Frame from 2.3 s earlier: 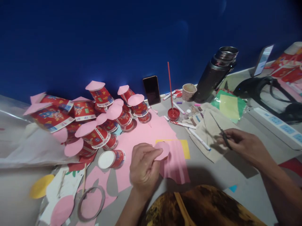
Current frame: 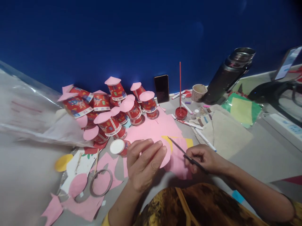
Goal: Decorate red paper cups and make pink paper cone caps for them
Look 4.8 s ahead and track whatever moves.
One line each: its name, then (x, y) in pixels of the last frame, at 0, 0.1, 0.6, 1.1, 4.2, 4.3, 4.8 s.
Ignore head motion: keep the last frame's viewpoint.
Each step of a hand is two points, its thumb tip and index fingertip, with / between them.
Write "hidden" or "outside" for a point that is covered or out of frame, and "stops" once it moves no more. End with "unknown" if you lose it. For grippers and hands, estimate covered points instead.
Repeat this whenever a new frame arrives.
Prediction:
left hand: (160, 151)/(167, 150) (159, 153)/(167, 151) (163, 151)/(168, 151) (167, 150)/(168, 149) (169, 154)/(170, 150) stops
right hand: (185, 169)/(187, 167) (186, 170)/(188, 167) (187, 168)/(195, 163) (187, 171)/(191, 167) (186, 174)/(193, 170) stops

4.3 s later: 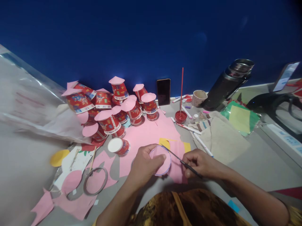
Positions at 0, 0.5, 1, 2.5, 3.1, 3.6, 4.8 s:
left hand: (167, 156)/(168, 152) (165, 155)/(166, 157) (166, 154)/(167, 155) (166, 156)/(167, 158) (166, 155)/(167, 156) (167, 157)/(167, 160) unknown
right hand: (182, 177)/(189, 174) (182, 178)/(189, 175) (181, 178)/(189, 175) (181, 177)/(188, 178) (183, 177)/(187, 178) (183, 176)/(189, 179) (186, 180)/(191, 180)

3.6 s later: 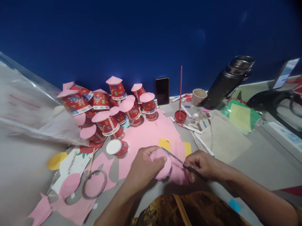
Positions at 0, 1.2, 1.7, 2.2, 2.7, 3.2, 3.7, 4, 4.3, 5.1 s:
black-handled scissors: (183, 164) (184, 165) (193, 155) (208, 144) (220, 135) stops
pink paper circle: (160, 163) hidden (161, 165) (162, 152) (157, 158) (139, 159) (158, 168) (156, 151) (156, 150) (151, 169)
folded pink paper sheet: (178, 165) (178, 165) (178, 165) (178, 165) (178, 165) (175, 161) (181, 166) (179, 165) (179, 172) (135, 124)
right hand: (184, 178)/(190, 180) (187, 182)/(192, 181) (194, 168)/(202, 169) unknown

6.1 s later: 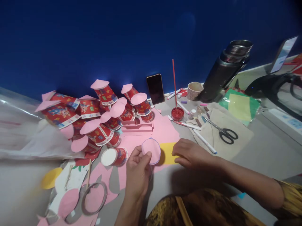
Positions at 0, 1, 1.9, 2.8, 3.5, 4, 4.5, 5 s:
pink paper circle: (151, 151) (162, 144) (165, 143) (166, 146) (167, 148) (167, 146) (166, 147) (169, 151)
left hand: (153, 150)/(148, 147) (161, 140)/(158, 145) (165, 143)/(163, 148) (166, 143)/(163, 149) (168, 145)/(163, 152) (166, 144)/(165, 152) (170, 151)/(168, 153) (169, 155)/(168, 158)
right hand: (174, 159)/(172, 157) (168, 140)/(166, 135) (166, 143)/(169, 142) (167, 144)/(172, 145) (168, 145)/(172, 146) (166, 151)/(169, 152) (168, 151)/(170, 151) (175, 156)/(168, 149)

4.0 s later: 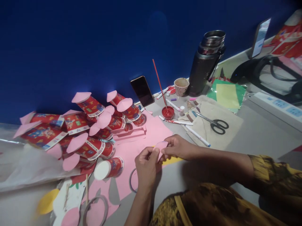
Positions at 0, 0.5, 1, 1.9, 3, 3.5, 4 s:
pink paper circle: (160, 149) (160, 149) (164, 153) (164, 148) (148, 144) (123, 155) (140, 152)
left hand: (159, 147)/(159, 155) (165, 153)/(163, 155) (165, 157)/(165, 160) (162, 150)/(166, 155) (150, 147)/(143, 150) (130, 158)/(122, 166) (137, 151)/(134, 158)
right hand: (159, 154)/(163, 155) (163, 154)/(164, 153) (171, 157)/(163, 151) (169, 151)/(164, 146) (209, 133)/(211, 137) (219, 127)/(223, 128) unknown

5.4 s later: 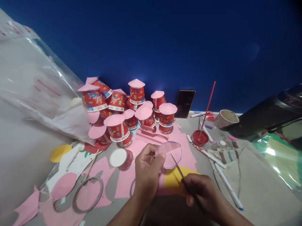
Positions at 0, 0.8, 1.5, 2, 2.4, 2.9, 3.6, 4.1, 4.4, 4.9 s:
black-handled scissors: (183, 178) (184, 179) (184, 180) (184, 181) (186, 178) (260, 196) (263, 199) (269, 202) stops
pink paper circle: (168, 154) (169, 156) (168, 157) (167, 159) (166, 160) (174, 163) (183, 166) (184, 171) (183, 171) (181, 174)
left hand: (166, 152)/(159, 157) (167, 152)/(164, 156) (168, 153)/(169, 159) (169, 154)/(170, 162) (168, 155)/(168, 166) (175, 160)/(169, 168) (195, 173)/(184, 163) (188, 170)/(181, 164) (185, 167)/(178, 166) (179, 173)/(179, 173)
right hand: (179, 198)/(193, 199) (183, 196)/(186, 202) (184, 197)/(186, 201) (186, 198)/(185, 202) (185, 190)/(191, 196) (257, 209)/(266, 206) (283, 217)/(286, 215) (191, 171)/(195, 177) (190, 165)/(193, 172) (239, 171)/(238, 176)

